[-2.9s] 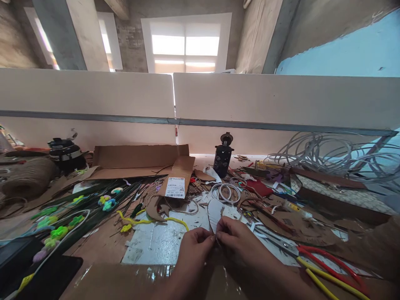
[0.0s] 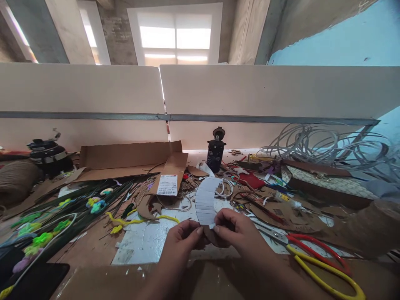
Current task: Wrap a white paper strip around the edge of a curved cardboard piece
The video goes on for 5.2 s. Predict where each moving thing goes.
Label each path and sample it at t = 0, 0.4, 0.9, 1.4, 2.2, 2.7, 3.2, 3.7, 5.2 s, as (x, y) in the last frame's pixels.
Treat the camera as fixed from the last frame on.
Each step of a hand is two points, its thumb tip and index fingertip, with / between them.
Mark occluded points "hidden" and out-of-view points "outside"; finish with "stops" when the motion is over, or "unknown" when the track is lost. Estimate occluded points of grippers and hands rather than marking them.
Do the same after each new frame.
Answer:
curved cardboard piece partly wrapped in white: (205, 212) (205, 210) (204, 211) (206, 213) (206, 213) (206, 214) (206, 214) (206, 215) (205, 220)
left hand: (207, 228)/(205, 233) (206, 227)/(205, 229) (204, 225)/(204, 226) (209, 230)/(206, 235) (207, 230)/(208, 237) (207, 230)/(208, 238) (207, 230)/(208, 239) (210, 233)/(209, 241) (212, 235)/(212, 243)
right hand: (216, 229)/(217, 230) (220, 227)/(222, 226) (217, 224)/(217, 224) (210, 232)/(213, 233) (211, 234)/(213, 235) (211, 235)/(214, 235) (211, 234)/(213, 235) (209, 235)/(212, 237) (213, 236)/(212, 233)

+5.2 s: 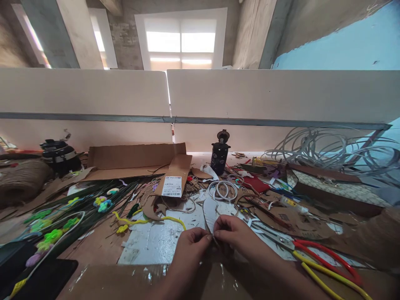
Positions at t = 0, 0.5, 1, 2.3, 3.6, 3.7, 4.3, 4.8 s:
curved cardboard piece partly wrapped in white: (210, 223) (209, 223) (209, 222) (210, 219) (201, 211) (199, 209) (209, 213) (207, 215)
white paper strip: hidden hidden hidden hidden (221, 220) (223, 217) (216, 222) (212, 226)
left hand: (218, 237)/(217, 246) (217, 234)/(215, 244) (217, 236)/(216, 244) (213, 237)/(214, 243) (201, 220)/(200, 227) (199, 219)/(198, 224) (207, 224)/(206, 229) (209, 228)/(206, 229)
right hand: (218, 238)/(217, 236) (218, 239)/(217, 236) (219, 241)/(217, 237) (220, 240)/(219, 236) (229, 218)/(231, 221) (233, 213)/(236, 217) (218, 227)/(224, 233) (216, 231)/(219, 235)

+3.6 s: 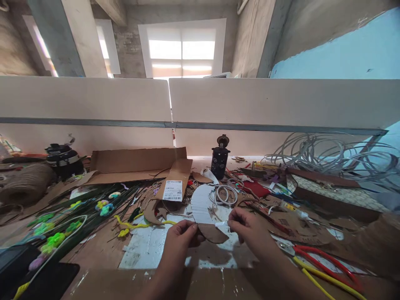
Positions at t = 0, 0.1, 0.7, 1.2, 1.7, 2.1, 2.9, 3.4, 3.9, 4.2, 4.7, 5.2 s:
curved cardboard piece partly wrapped in white: (201, 215) (199, 214) (209, 217) (208, 219) (213, 220) (216, 221) stops
white paper strip: (222, 224) (224, 221) (216, 227) (213, 230) hidden hidden hidden hidden hidden hidden hidden hidden
left hand: (202, 225)/(201, 231) (200, 223)/(198, 229) (208, 228)/(206, 233) (209, 232)/(207, 234) (213, 235)/(217, 234) (216, 236)/(223, 236) (216, 238)/(222, 234) (217, 239)/(223, 236) (218, 238)/(224, 237) (219, 238)/(224, 237) (219, 236)/(224, 239) (216, 235)/(221, 244)
right hand: (229, 222)/(231, 225) (233, 218)/(236, 222) (218, 231)/(224, 237) (216, 236)/(219, 239) (214, 231)/(218, 234) (214, 234)/(219, 239) (216, 236)/(219, 238) (217, 236)/(221, 238) (217, 236)/(220, 237) (217, 236)/(221, 237) (220, 239)/(222, 239) (221, 239)/(221, 240)

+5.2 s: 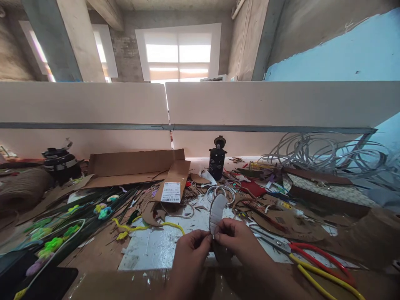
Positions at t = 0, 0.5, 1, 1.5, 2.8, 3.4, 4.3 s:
curved cardboard piece partly wrapped in white: (215, 223) (213, 223) (195, 214) (211, 221) (217, 219) stops
white paper strip: hidden (214, 235) (221, 221) (215, 230) hidden hidden hidden
left hand: (213, 235)/(218, 243) (208, 230)/(209, 238) (190, 219)/(192, 224) (206, 228)/(210, 232) (214, 231)/(219, 229) (217, 230)/(218, 236) (217, 232)/(217, 237)
right hand: (219, 239)/(218, 239) (218, 237)/(220, 238) (233, 221)/(233, 221) (219, 230)/(219, 226) (215, 230)/(218, 233) (215, 232)/(218, 236) (215, 234)/(218, 234)

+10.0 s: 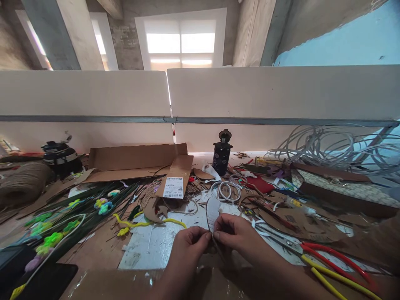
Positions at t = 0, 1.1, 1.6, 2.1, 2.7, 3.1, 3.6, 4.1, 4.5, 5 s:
curved cardboard piece partly wrapped in white: (211, 223) (211, 222) (211, 222) (211, 223) (211, 223) (211, 222) (212, 222) (210, 222) (212, 220) (206, 209)
left hand: (214, 233)/(216, 242) (214, 234)/(216, 242) (215, 235)/(216, 244) (213, 234)/(215, 244) (213, 235)/(216, 245) (212, 232)/(215, 243) (212, 235)/(215, 245) (213, 232)/(213, 242) (214, 230)/(214, 238) (203, 223)/(208, 222)
right hand: (216, 237)/(217, 236) (216, 238)/(217, 236) (218, 239)/(217, 237) (217, 239)/(216, 236) (217, 237)/(216, 236) (218, 236)/(217, 236) (218, 238)/(218, 237) (219, 238)/(218, 236) (217, 234)/(215, 235) (208, 224)/(205, 227)

